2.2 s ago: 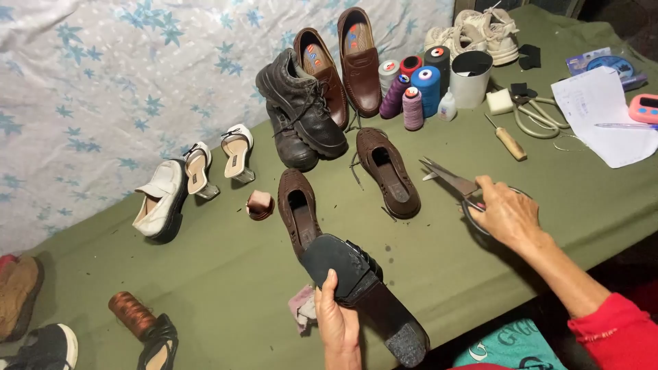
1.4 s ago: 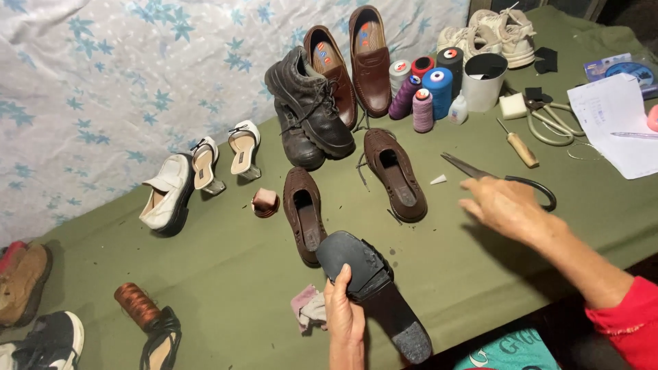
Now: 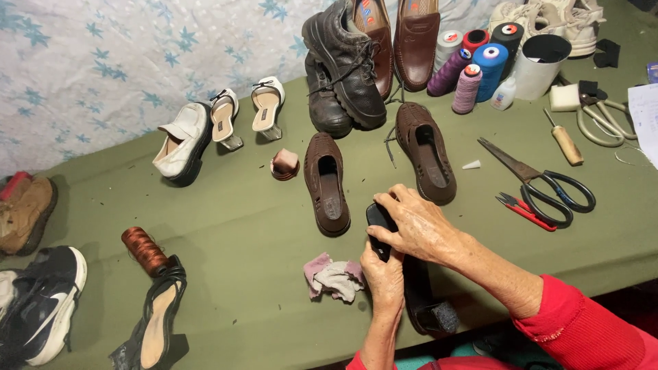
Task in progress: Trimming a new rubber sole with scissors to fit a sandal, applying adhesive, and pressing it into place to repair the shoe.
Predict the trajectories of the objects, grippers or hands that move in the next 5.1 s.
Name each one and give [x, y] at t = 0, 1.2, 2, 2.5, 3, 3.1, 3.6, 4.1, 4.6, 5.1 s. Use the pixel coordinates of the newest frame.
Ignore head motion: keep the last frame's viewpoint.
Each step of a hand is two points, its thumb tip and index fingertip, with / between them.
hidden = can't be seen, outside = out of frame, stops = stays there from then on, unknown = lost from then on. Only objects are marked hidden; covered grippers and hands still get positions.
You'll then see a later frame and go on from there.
black heeled sandal: [415, 275] [412, 266] [402, 264] [404, 265] [403, 262] [402, 262] [398, 267] [398, 276] [392, 276] [400, 258]
large black-handled scissors: [532, 176] [532, 176] [532, 176] [532, 176] [532, 176] [532, 176] [532, 176] [535, 174] [531, 175] [475, 249]
black rubber sole piece: [378, 223] [383, 227] [374, 226] [378, 227] [379, 228] [379, 228] [372, 234] [366, 235] [360, 229] [363, 221]
left hand: [402, 233]/[389, 222] [398, 240]/[392, 233] [372, 238]/[365, 220] [378, 230]/[375, 222] [385, 233]/[374, 223] [383, 238]/[373, 222] [371, 246]/[364, 228] [361, 247]/[367, 232] [356, 241]/[369, 228] [359, 231]/[363, 215]
right hand: [370, 230]/[377, 203] [389, 222]/[383, 196] [414, 242]/[423, 249] [416, 239]/[418, 245] [416, 237]/[416, 241] [414, 238]/[422, 245] [433, 232]/[437, 240] [534, 213]/[552, 192] [548, 202]/[560, 201] [471, 287]/[470, 238]

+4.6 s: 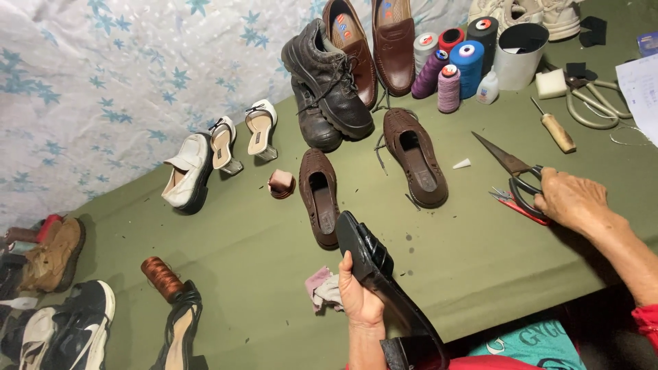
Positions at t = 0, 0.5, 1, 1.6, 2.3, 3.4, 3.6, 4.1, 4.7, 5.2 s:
black heeled sandal: [386, 285] [391, 267] [382, 264] [378, 264] [380, 264] [382, 262] [382, 263] stops
large black-handled scissors: [521, 169] [457, 254] [419, 271] [428, 280] [428, 278] [438, 276] [438, 277] [436, 279] stops
black rubber sole piece: [352, 242] [351, 234] [339, 235] [336, 239] [339, 239] [343, 237] [343, 237] [346, 237] stops
left hand: [348, 254]/[361, 240] [348, 244]/[352, 227] [339, 247]/[336, 231] [338, 250]/[335, 235] [338, 251]/[331, 233] [344, 249]/[338, 234] [344, 250]/[338, 234] [347, 250]/[339, 234] [350, 249]/[345, 235] [351, 252]/[345, 236]
right hand: [542, 193]/[556, 192] [460, 291]/[455, 242] [438, 306]/[433, 258] [439, 314]/[438, 271] [431, 317]/[438, 264] [440, 324]/[448, 267] [437, 322]/[451, 265] [441, 326]/[444, 271] [438, 328]/[439, 272] [441, 329]/[439, 276]

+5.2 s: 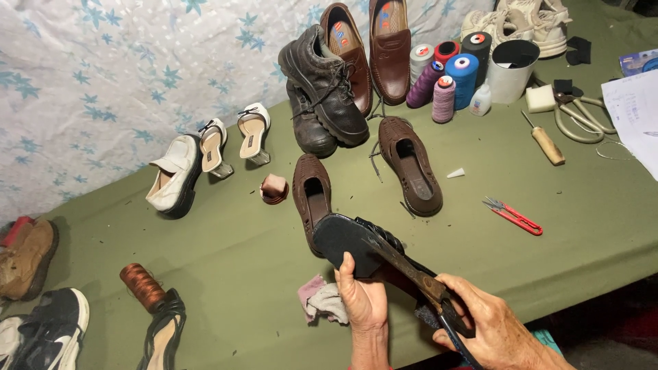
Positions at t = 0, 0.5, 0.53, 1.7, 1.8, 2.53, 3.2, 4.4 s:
black heeled sandal: [382, 271] [383, 272] [383, 272] [380, 278] [380, 278] [382, 282] [383, 283] [385, 287]
black rubber sole piece: [345, 244] [346, 245] [346, 245] [343, 251] [343, 251] [348, 256] [350, 257] [353, 260]
left hand: [347, 257]/[340, 241] [348, 259]/[341, 242] [348, 258]/[342, 242] [346, 264]/[339, 242] [346, 264]/[338, 244] [351, 268]/[340, 246] [355, 270]/[340, 246] [358, 273]/[345, 256]
right hand: [438, 335]/[436, 281] [435, 334]/[440, 282] [435, 335]/[440, 282] [433, 334]/[439, 283] [433, 331]/[440, 282] [429, 330]/[436, 280] [426, 327]/[434, 281] [423, 325]/[436, 277]

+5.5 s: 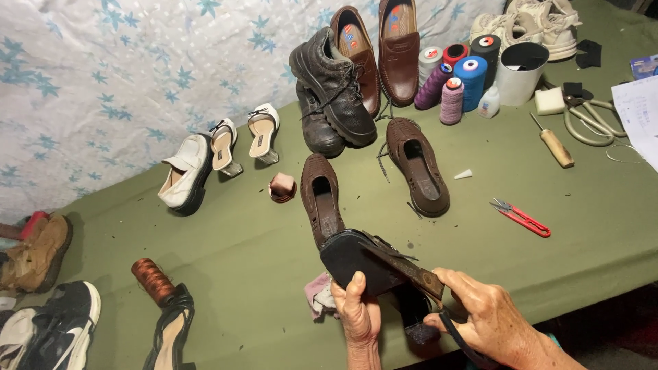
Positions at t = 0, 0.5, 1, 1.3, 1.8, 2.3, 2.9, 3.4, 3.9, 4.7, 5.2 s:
black heeled sandal: [389, 288] [387, 290] [387, 291] [386, 289] [383, 293] [385, 293] [388, 294] [387, 294] [384, 293] [382, 290] [404, 286]
large black-handled scissors: [430, 284] [426, 282] [425, 282] [421, 278] [437, 262] [423, 277] [421, 280] [420, 285] [433, 281] [450, 241] [460, 239]
black rubber sole piece: [357, 263] [356, 264] [355, 266] [357, 263] [353, 264] [357, 263] [360, 263] [359, 265] [356, 264] [352, 256] [381, 252]
left hand: [360, 275]/[345, 255] [361, 278]/[346, 259] [359, 278]/[346, 259] [361, 277]/[348, 266] [351, 274]/[342, 257] [352, 274]/[339, 260] [359, 274]/[348, 256] [358, 276]/[347, 256] [353, 275]/[343, 257] [346, 265]/[346, 253] [382, 261]/[376, 246]
right hand: [426, 317]/[434, 277] [418, 318]/[430, 276] [418, 315]/[429, 277] [414, 312]/[425, 272] [432, 295]/[432, 265] [419, 314]/[433, 269] [415, 317]/[430, 273] [415, 319]/[425, 280] [424, 308]/[425, 280] [469, 264]/[463, 237] [423, 268]/[424, 257]

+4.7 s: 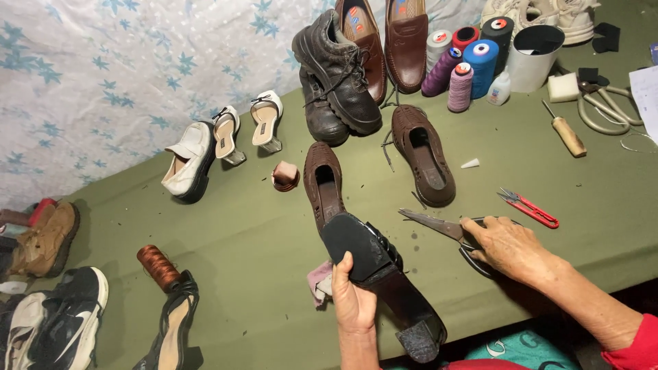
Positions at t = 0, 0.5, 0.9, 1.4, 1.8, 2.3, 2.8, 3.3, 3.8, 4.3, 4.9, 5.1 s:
black heeled sandal: [386, 281] [408, 277] [403, 276] [393, 275] [384, 274] [389, 257] [394, 242] [391, 253] [403, 261] [408, 266] [407, 264] [406, 269]
black rubber sole piece: [356, 247] [384, 243] [381, 242] [366, 241] [355, 243] [359, 226] [364, 209] [356, 225] [390, 233] [405, 231] [407, 227] [409, 235]
left hand: [349, 255]/[349, 243] [385, 252]/[380, 237] [380, 252]/[373, 235] [362, 248]/[357, 236] [352, 253]/[348, 238] [356, 235]/[351, 218] [360, 220]/[355, 200] [353, 235]/[348, 213] [392, 248]/[386, 223] [404, 241]/[404, 225] [401, 245]/[395, 240] [403, 249]/[403, 241]
right hand: [474, 255]/[469, 229] [427, 259]/[428, 248] [424, 255]/[422, 247] unknown

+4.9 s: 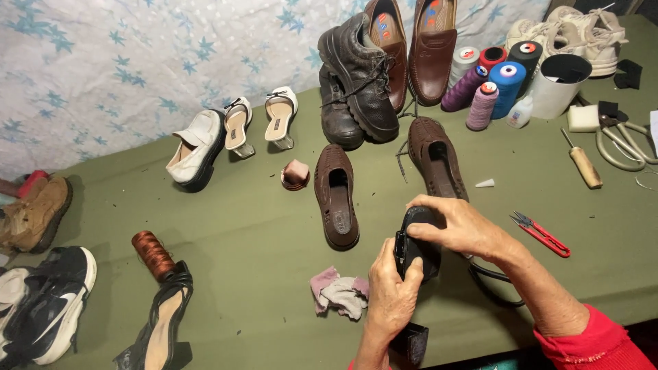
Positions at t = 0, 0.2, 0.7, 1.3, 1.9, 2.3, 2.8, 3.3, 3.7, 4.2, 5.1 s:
black heeled sandal: [419, 280] [419, 285] [411, 293] [406, 281] [402, 278] [406, 273] stops
black rubber sole piece: [423, 243] [425, 250] [407, 246] [394, 234] [386, 240] [391, 238] [391, 239] [491, 217] [516, 228] [507, 247] [507, 247]
left hand: [415, 260]/[408, 254] [418, 264]/[417, 256] [389, 256]/[393, 246] [381, 245]/[382, 235] [379, 248]/[372, 236] [388, 248]/[382, 235] [387, 248]/[371, 243] [375, 247]/[380, 237] [375, 247]/[380, 237] [369, 252]/[379, 239] [374, 258]/[387, 243]
right hand: [414, 225]/[407, 218] [423, 233]/[420, 236] [429, 217]/[403, 219] [428, 241]/[409, 207] [423, 267]/[418, 254] [419, 259]/[428, 263] [419, 250]/[427, 256] [508, 232]/[514, 234] [523, 259]/[527, 253] [523, 162]/[533, 157] [517, 121]/[536, 116]

